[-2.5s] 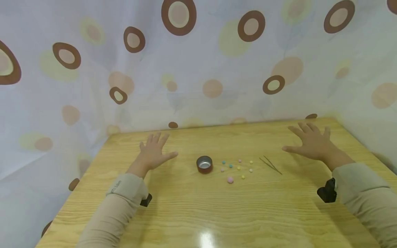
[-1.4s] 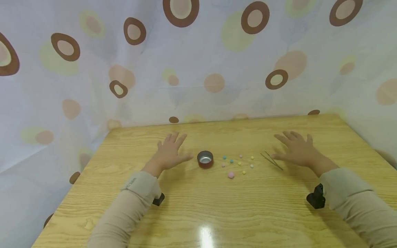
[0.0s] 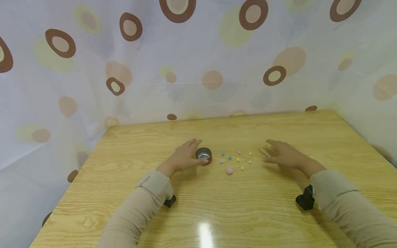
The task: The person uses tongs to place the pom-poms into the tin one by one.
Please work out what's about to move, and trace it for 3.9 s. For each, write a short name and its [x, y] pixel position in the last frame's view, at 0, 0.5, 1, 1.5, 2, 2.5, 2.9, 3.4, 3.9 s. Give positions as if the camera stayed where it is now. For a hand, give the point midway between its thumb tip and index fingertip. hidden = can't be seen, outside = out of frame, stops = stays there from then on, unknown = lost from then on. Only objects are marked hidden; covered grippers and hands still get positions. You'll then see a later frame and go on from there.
thin metal tongs: [265, 153] [265, 153] [264, 152] [261, 157] [262, 154] [261, 156] [261, 155] [260, 153] [259, 158]
right hand: [266, 148] [266, 150] [266, 152] [266, 156] [267, 154] [267, 156] [267, 156] [265, 153] [264, 156]

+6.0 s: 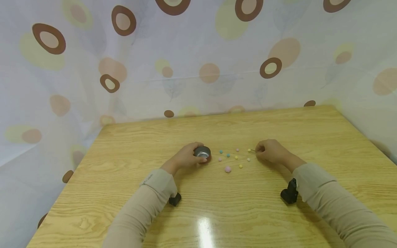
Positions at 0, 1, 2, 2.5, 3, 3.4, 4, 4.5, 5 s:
thin metal tongs: [255, 151] [243, 150] [225, 150] [218, 150] [214, 151] [212, 151] [213, 148] [217, 147] [230, 146]
small yellow pom-pom: [249, 150] [237, 148] [219, 148] [212, 149] [208, 150] [206, 151] hidden hidden hidden
right hand: [259, 152] [248, 150] [230, 150] [223, 150] [219, 152] [218, 151] [218, 149] [223, 147] [235, 146]

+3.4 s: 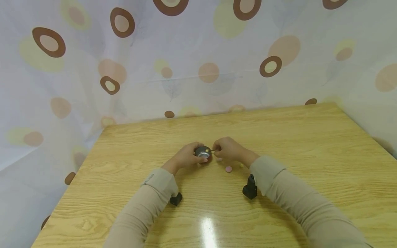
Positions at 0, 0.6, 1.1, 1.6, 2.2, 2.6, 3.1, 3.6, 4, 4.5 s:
thin metal tongs: [213, 152] [214, 148] [218, 147] [231, 146] [242, 146] [248, 147] [254, 152] [255, 156] stops
right hand: [219, 151] [219, 149] [224, 147] [235, 145] [246, 146] [253, 148] [258, 152] [260, 155] stops

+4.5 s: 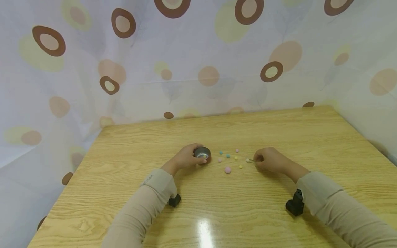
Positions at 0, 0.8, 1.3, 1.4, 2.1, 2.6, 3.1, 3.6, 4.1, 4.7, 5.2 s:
thin metal tongs: [254, 161] [245, 156] [236, 153] [234, 152] [220, 151] [212, 151] [211, 153] [213, 152] [224, 148] [237, 149] [241, 152]
small white pom-pom: [247, 160] [239, 154] [230, 152] [228, 151] [214, 149] [207, 151] hidden hidden hidden hidden hidden
right hand: [258, 161] [251, 156] [241, 154] [239, 153] [225, 150] [218, 152] [217, 153] [218, 153] [229, 148] [241, 150] [246, 153]

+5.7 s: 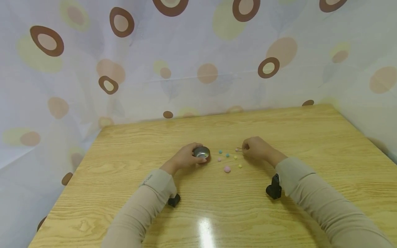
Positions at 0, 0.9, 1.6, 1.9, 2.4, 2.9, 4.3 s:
thin metal tongs: [241, 149] [241, 150] [242, 150] [242, 150] [240, 149] [232, 149] [210, 151]
small pink pom-pom: [237, 149] [237, 150] [237, 150] [238, 150] [235, 149] [227, 147] [205, 151]
right hand: [246, 150] [246, 151] [247, 151] [247, 151] [244, 150] [237, 149] [215, 152]

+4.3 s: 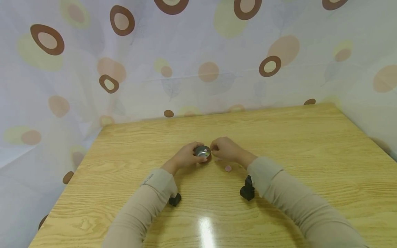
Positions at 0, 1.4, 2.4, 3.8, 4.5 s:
thin metal tongs: [211, 150] [216, 146] [232, 147] [243, 152] [243, 153]
right hand: [215, 151] [222, 146] [238, 147] [248, 152] [248, 153]

